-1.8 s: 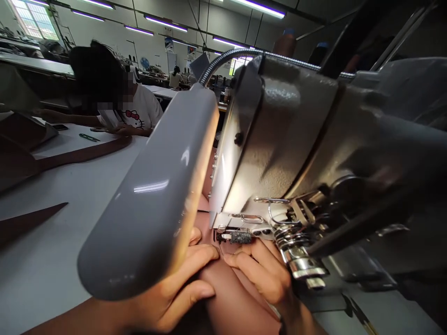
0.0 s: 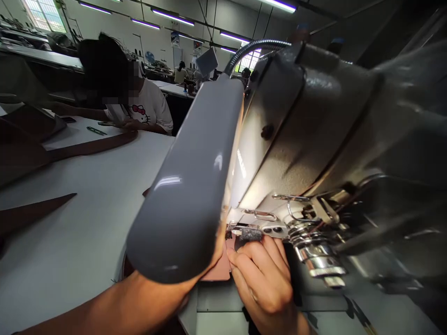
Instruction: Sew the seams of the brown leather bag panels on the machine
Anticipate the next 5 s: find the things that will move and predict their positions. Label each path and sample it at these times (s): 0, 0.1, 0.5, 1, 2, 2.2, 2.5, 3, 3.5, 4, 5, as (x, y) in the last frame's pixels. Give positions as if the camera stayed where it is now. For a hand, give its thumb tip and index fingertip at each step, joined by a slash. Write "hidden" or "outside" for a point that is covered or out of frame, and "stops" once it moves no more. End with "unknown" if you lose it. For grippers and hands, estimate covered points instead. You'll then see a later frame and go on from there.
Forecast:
brown leather bag panel: (218, 265) (218, 264) (223, 250) (180, 264) (180, 228) (180, 228) (182, 218) (184, 214) (184, 212) (182, 211) (181, 207)
small black fabric patch: hidden hidden hidden hidden (252, 284) (244, 282) (227, 249) hidden hidden hidden hidden
left hand: (211, 264)/(228, 260) (212, 264)/(228, 259) (205, 234)/(225, 251) (193, 216)/(217, 231) (247, 282)/(248, 293) (237, 287)/(244, 293) (214, 262)/(223, 255) (215, 258)/(224, 251) (216, 252)/(223, 248) (216, 250)/(221, 246) (216, 249)/(224, 236)
right hand: (240, 255)/(235, 269) (239, 254)/(234, 270) (233, 251)/(229, 256) (265, 254)/(255, 249) (268, 283)/(256, 274) (257, 289)/(247, 277) (257, 288)/(246, 284) (257, 288)/(248, 286) (260, 286)/(254, 290) (265, 281)/(253, 275) (278, 263)/(265, 255)

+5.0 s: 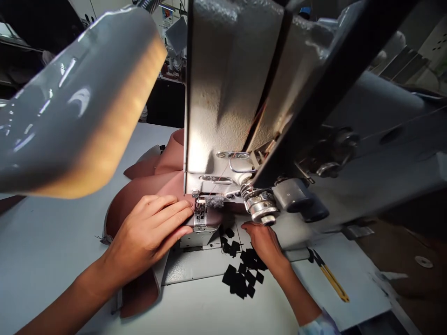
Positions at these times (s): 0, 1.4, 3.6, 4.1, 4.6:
brown leather bag panel: (150, 195) (134, 232) (138, 256) (130, 233) (136, 244)
left hand: (187, 226)/(193, 213) (178, 203)/(194, 199) unknown
right hand: (252, 231)/(242, 227) (227, 228)/(224, 231) (213, 291)/(202, 274) unknown

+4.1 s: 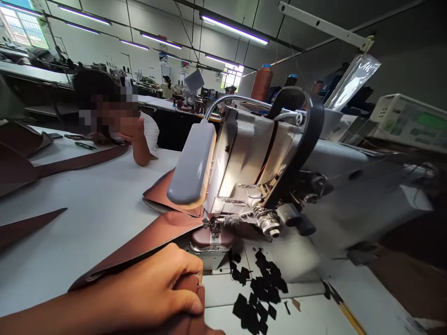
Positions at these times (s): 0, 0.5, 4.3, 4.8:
brown leather bag panel: (157, 242) (159, 253) (199, 221) (200, 215)
left hand: (200, 302)/(186, 301) (208, 265)/(193, 271) (206, 252)/(224, 253) (209, 255)/(225, 252)

